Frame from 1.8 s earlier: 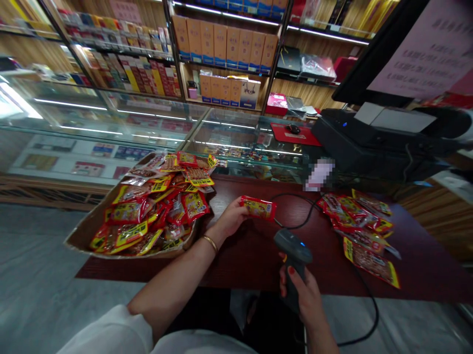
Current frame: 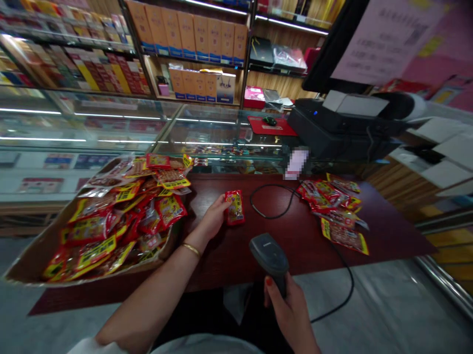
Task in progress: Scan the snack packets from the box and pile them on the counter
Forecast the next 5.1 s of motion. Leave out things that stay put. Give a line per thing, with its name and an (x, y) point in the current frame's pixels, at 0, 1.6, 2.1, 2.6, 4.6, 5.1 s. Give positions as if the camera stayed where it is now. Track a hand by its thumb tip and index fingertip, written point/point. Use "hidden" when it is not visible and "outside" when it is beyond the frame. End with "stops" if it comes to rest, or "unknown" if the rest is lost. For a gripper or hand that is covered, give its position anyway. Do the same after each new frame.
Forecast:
handheld barcode scanner: (269, 257) hidden (278, 256) (281, 248) hidden (276, 255)
small red snack packet: (234, 207) (305, 223) stops
small red snack packet: hidden hidden (205, 231) (240, 201) (302, 222) (302, 222)
yellow-edged snack packet: hidden hidden hidden hidden (102, 232) (89, 241)
left hand: (235, 203)/(233, 198) (83, 247)/(89, 227) (199, 229)/(214, 222) (241, 208)/(240, 193) (116, 227)/(118, 212) (81, 248)/(92, 244)

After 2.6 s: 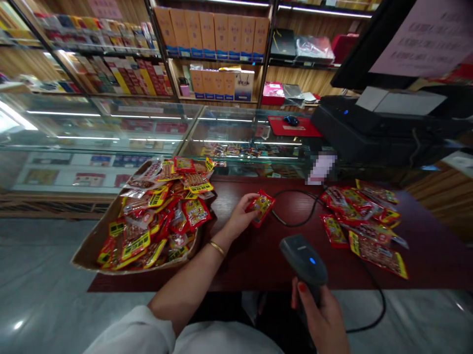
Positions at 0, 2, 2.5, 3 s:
handheld barcode scanner: (305, 261) hidden (298, 266) (320, 273)
small red snack packet: (262, 207) (328, 234) stops
yellow-edged snack packet: hidden (143, 233) (130, 238) (255, 235)
left hand: (262, 214)/(260, 198) (153, 228)/(153, 214) (124, 244)/(131, 239) (241, 212)/(240, 217)

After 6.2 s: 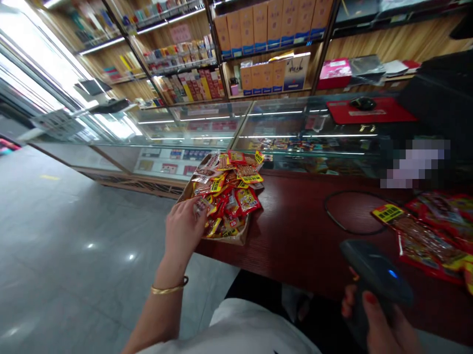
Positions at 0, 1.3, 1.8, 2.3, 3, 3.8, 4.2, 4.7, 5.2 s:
handheld barcode scanner: (376, 274) (396, 284) (387, 278) (379, 272) (370, 263) (373, 258) (376, 258) (365, 244) (362, 245)
clear and white snack packet: (202, 206) (210, 202) (322, 204) (319, 209) (318, 208) (351, 213) hidden hidden hidden
left hand: (208, 210)/(203, 198) (214, 205)/(212, 197) (319, 205)/(316, 201) (317, 204)/(316, 202) (315, 202)/(318, 205) (339, 206)/(345, 203) (366, 201)/(364, 196) (186, 203)/(188, 197) (204, 212)/(207, 206)
right hand: (366, 290)/(355, 291) (383, 304)/(370, 302) unknown

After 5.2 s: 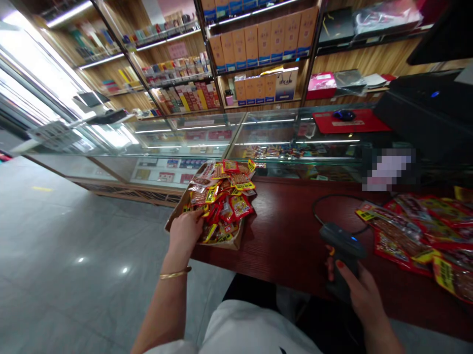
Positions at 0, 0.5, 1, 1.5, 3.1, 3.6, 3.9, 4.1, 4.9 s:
handheld barcode scanner: (343, 244) (343, 243) (342, 241) (342, 240) (322, 253) (320, 256) (320, 255) (321, 257) (340, 255)
yellow-edged snack packet: (192, 211) (260, 214) (294, 222) (298, 211) (285, 218) (284, 219) (283, 219) (287, 216) (297, 206)
left hand: (201, 219)/(203, 213) (239, 210)/(241, 209) (267, 223)/(267, 207) (289, 217)/(292, 214) (281, 218)/(288, 213) stops
right hand: (336, 261)/(330, 252) (336, 258)/(329, 252) (334, 257)/(329, 252) (336, 256)/(329, 252) (323, 271)/(321, 271) (320, 272)/(318, 270) (322, 272)/(319, 270) (322, 274)/(319, 271) (337, 274)/(336, 275)

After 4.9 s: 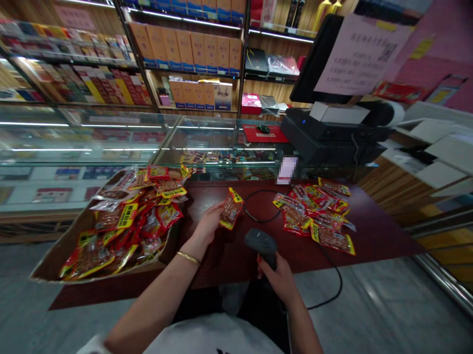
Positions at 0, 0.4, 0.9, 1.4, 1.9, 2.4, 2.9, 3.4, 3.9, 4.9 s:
handheld barcode scanner: (261, 243) (262, 246) (260, 244) (259, 243) (256, 243) (255, 246) (257, 252) (255, 257) (259, 254) (262, 256)
yellow-edged snack packet: (231, 208) (295, 211) (295, 211) (295, 211) (295, 211) (295, 211) (295, 211) (295, 211) (295, 211) hidden
yellow-edged snack packet: (115, 216) (115, 216) (113, 221) (116, 218) (209, 226) (216, 218) (233, 226) (229, 224) (231, 223) (293, 210)
left hand: (231, 211)/(234, 204) (275, 201)/(277, 197) (114, 230)/(114, 217) (109, 229)/(105, 215) (213, 217)/(219, 221) (217, 220)/(223, 211) (228, 229)/(234, 216) (221, 227)/(231, 215) (221, 225)/(229, 215) (148, 233)/(158, 222)
right hand: (259, 260)/(259, 261) (262, 262)/(263, 264) (254, 257)/(255, 258) (253, 257)/(256, 262) (251, 257)/(255, 261) (251, 260)/(252, 256) (257, 269)/(258, 264) (255, 274)/(256, 266) (259, 271)/(259, 266) (261, 276)/(262, 270)

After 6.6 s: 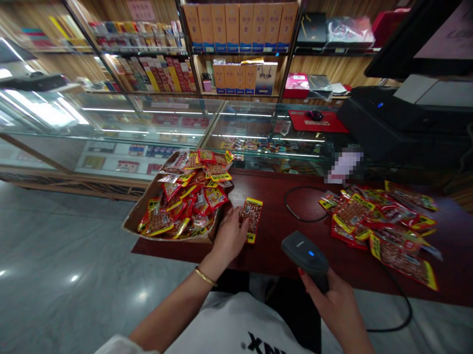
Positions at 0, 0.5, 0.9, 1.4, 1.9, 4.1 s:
handheld barcode scanner: (305, 255) (305, 256) (303, 258) (300, 257) (302, 255) (319, 261)
yellow-edged snack packet: (251, 219) (254, 217) (255, 219) (255, 225) (256, 225) (362, 218)
left hand: (243, 222)/(242, 207) (252, 225)/(246, 200) (253, 225)/(253, 217) (254, 230)/(263, 217) (252, 230)/(263, 216) (253, 222)/(261, 220)
right hand: (304, 271)/(303, 266) (305, 274)/(302, 268) (304, 276)/(300, 268) (301, 273)/(297, 267) (302, 272)/(298, 267) (313, 277)/(314, 283)

